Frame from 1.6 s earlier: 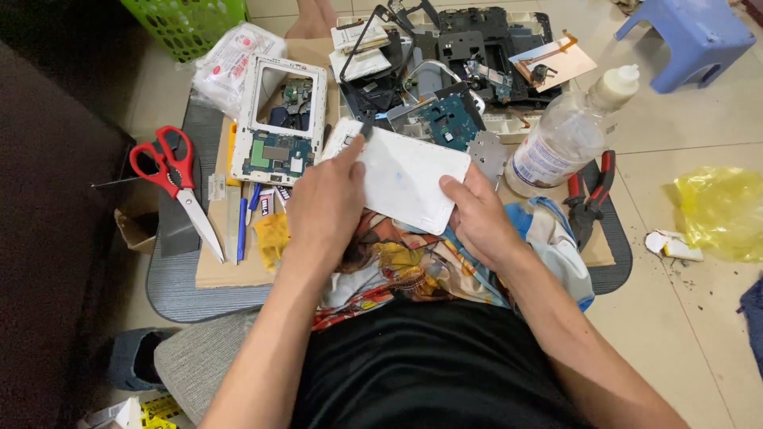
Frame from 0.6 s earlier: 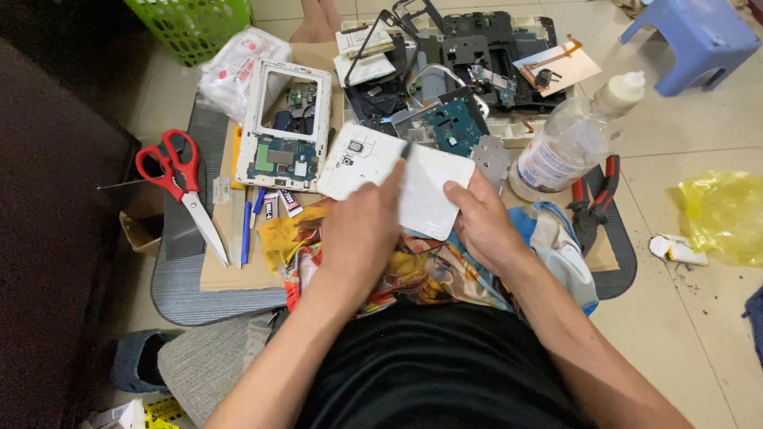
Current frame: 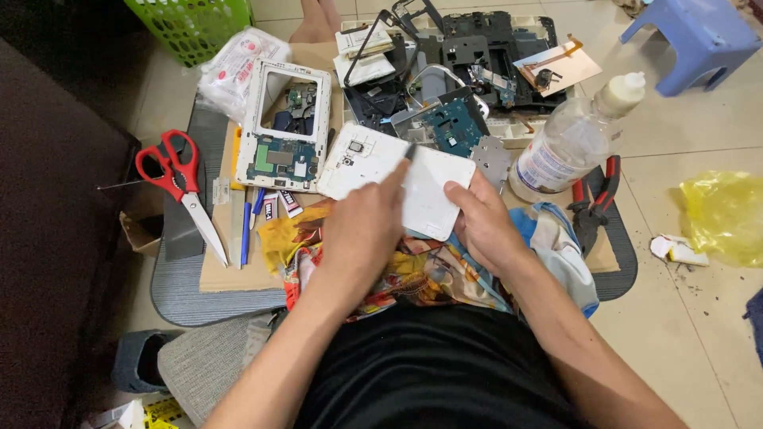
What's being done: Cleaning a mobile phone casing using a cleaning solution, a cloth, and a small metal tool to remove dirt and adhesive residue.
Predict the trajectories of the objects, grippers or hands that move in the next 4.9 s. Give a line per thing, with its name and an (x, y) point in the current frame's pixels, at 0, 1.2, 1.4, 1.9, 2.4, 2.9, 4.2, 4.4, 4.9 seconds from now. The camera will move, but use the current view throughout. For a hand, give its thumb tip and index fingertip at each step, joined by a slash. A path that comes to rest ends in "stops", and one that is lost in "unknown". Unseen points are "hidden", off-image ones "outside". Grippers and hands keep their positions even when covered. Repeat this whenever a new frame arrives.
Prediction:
white tablet back cover: (397, 181) (399, 181) (402, 181) (424, 153) (440, 141) (448, 124) (423, 160) stops
yellow and black scraping tool: (410, 153) (406, 151) (381, 140) (313, 111) (331, 115) (330, 143) stops
left hand: (393, 190)/(401, 164) (394, 186)/(402, 158) (366, 172)/(372, 148) (321, 153)/(303, 110) (330, 153)/(334, 117) (372, 139)/(364, 135) (316, 132)/(320, 123) (225, 106)/(219, 97) (234, 94)/(228, 91)
right hand: (446, 184)/(444, 156) (449, 184)/(446, 156) (450, 185)/(445, 158) (465, 185)/(474, 155) (476, 178)/(477, 145) (490, 161)/(480, 139) (429, 185)/(431, 170) stops

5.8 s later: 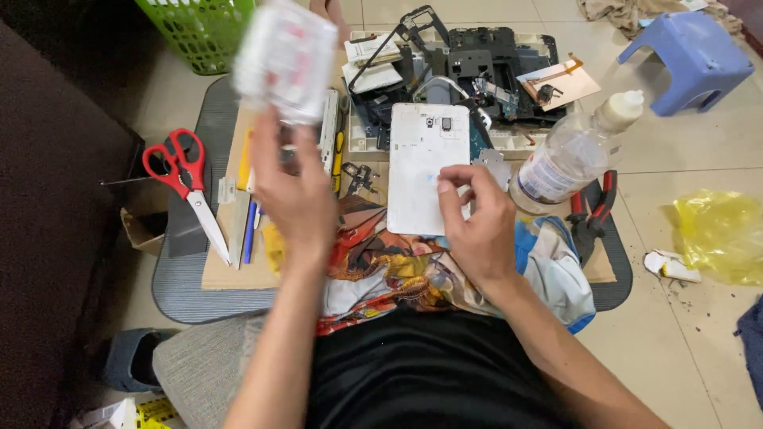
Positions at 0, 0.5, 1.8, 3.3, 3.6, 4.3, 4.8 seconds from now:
plastic pack of cotton: (286, 62) (439, 103) (433, 117) (385, 143) (281, 106) (254, 103) (254, 103)
left hand: (302, 130)/(275, 107) (388, 168)/(397, 163) (410, 174)/(415, 196) (349, 166)/(346, 161) (251, 138)/(250, 135) (229, 134)/(234, 132) (350, 143)/(353, 135)
right hand: (440, 184)/(439, 173) (451, 123)/(436, 135) (425, 125)/(431, 135) (404, 134)/(392, 153) (416, 158)/(402, 167) (487, 181)/(472, 187) (544, 170)/(628, 165)

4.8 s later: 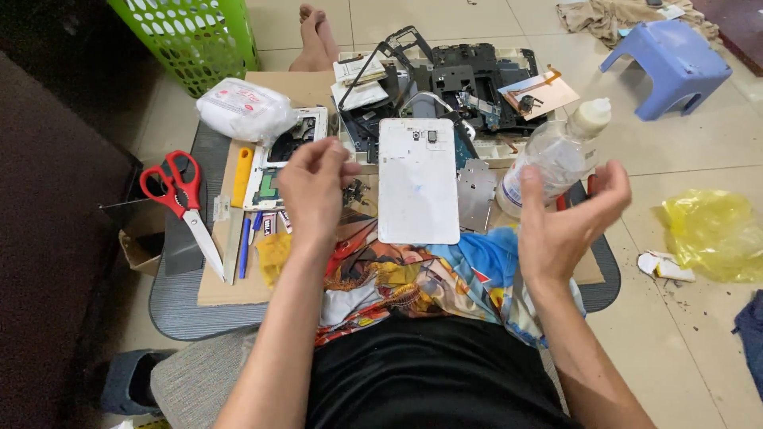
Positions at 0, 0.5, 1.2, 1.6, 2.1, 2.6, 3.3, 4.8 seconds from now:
white tablet back cover: (418, 180) (418, 180) (418, 180) (418, 180) (418, 180) (418, 180) (392, 188) (401, 186)
clear plastic bottle: (551, 158) (544, 148) (512, 168) (516, 154) (587, 145) (559, 148) (553, 157) (553, 157)
left hand: (338, 150)/(341, 142) (391, 169)/(389, 164) (402, 170)/(398, 164) (356, 175)/(358, 170) (362, 184)/(365, 179) (365, 187)/(369, 181) (335, 188)/(340, 185) (260, 221)/(237, 226)
right hand: (527, 168)/(606, 159) (507, 170)/(585, 113) (486, 193)/(535, 132) (480, 171)/(545, 119) (556, 149)/(632, 123) (529, 155)/(601, 126) (388, 214)/(384, 203) (396, 212)/(397, 189)

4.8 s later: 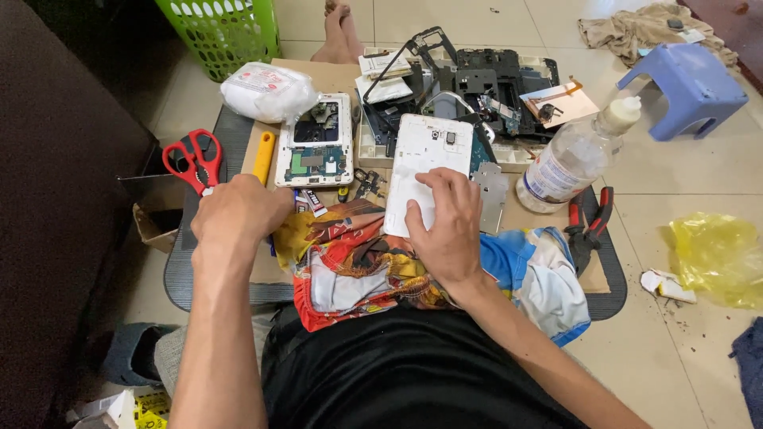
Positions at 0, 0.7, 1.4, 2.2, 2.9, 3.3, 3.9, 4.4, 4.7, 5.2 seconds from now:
blue-handled metal tweezers: hidden (369, 176) (386, 177) (406, 178) (410, 176) (416, 177) (419, 176) (418, 178) (418, 180) (411, 179)
left hand: (278, 200)/(254, 205) (373, 189)/(376, 173) (374, 163)/(384, 179) (412, 183)/(411, 171) (412, 184)/(412, 172) (414, 184)/(414, 174) (414, 184)/(416, 175) (416, 185)/(415, 177) stops
right hand: (413, 202)/(415, 180) (418, 198)/(416, 185) (404, 181)/(398, 175) (430, 176)/(434, 179) (453, 170)/(445, 162) (434, 174)/(439, 176) (444, 174)/(436, 160) (440, 177)/(437, 171) (437, 176)/(434, 171) (486, 174)/(505, 168)

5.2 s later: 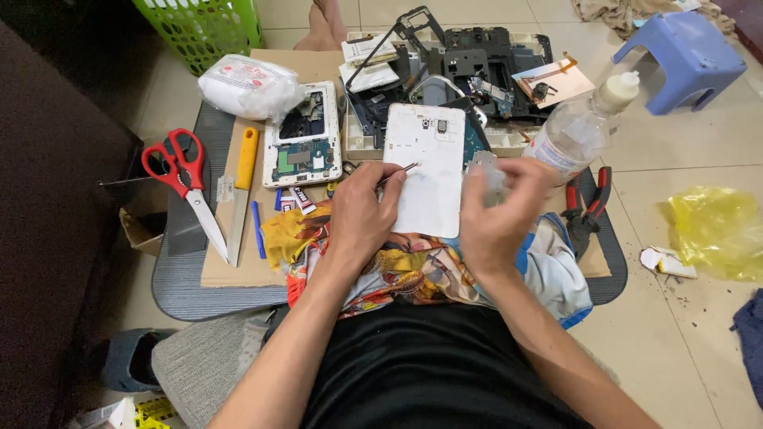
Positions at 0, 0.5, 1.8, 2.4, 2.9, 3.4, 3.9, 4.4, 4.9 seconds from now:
clear plastic bottle: (571, 136) (567, 131) (500, 161) (499, 162) (499, 163) (499, 161) (547, 135) (580, 134) (579, 141)
right hand: (478, 163)/(496, 157) (528, 140)/(615, 112) (507, 188)/(485, 130) (506, 190)/(483, 131) (507, 188)/(484, 133) (505, 191)/(485, 132) (512, 155)/(586, 96) (549, 143)/(634, 116) (579, 143)/(672, 129)

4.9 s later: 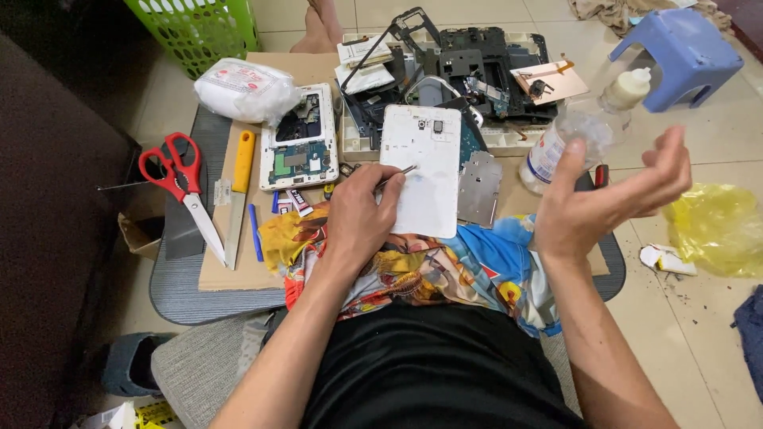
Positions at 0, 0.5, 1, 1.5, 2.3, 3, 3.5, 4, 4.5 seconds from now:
white tablet back cover: (420, 170) (422, 169) (421, 163) (433, 154) (423, 165) stops
blue-handled metal tweezers: (399, 174) (391, 164) (379, 158) (371, 166) (374, 149) hidden hidden hidden hidden
left hand: (397, 180)/(396, 176) (388, 170)/(390, 168) (379, 163)/(380, 159) (376, 165)/(377, 164) (372, 155)/(370, 156) (374, 159)/(371, 159) (373, 159)/(372, 162) stops
right hand: (578, 140)/(672, 124) (427, 191)/(458, 155) (386, 214)/(445, 154) (420, 214)/(455, 141) (401, 214)/(442, 160) (401, 214)/(438, 166) stops

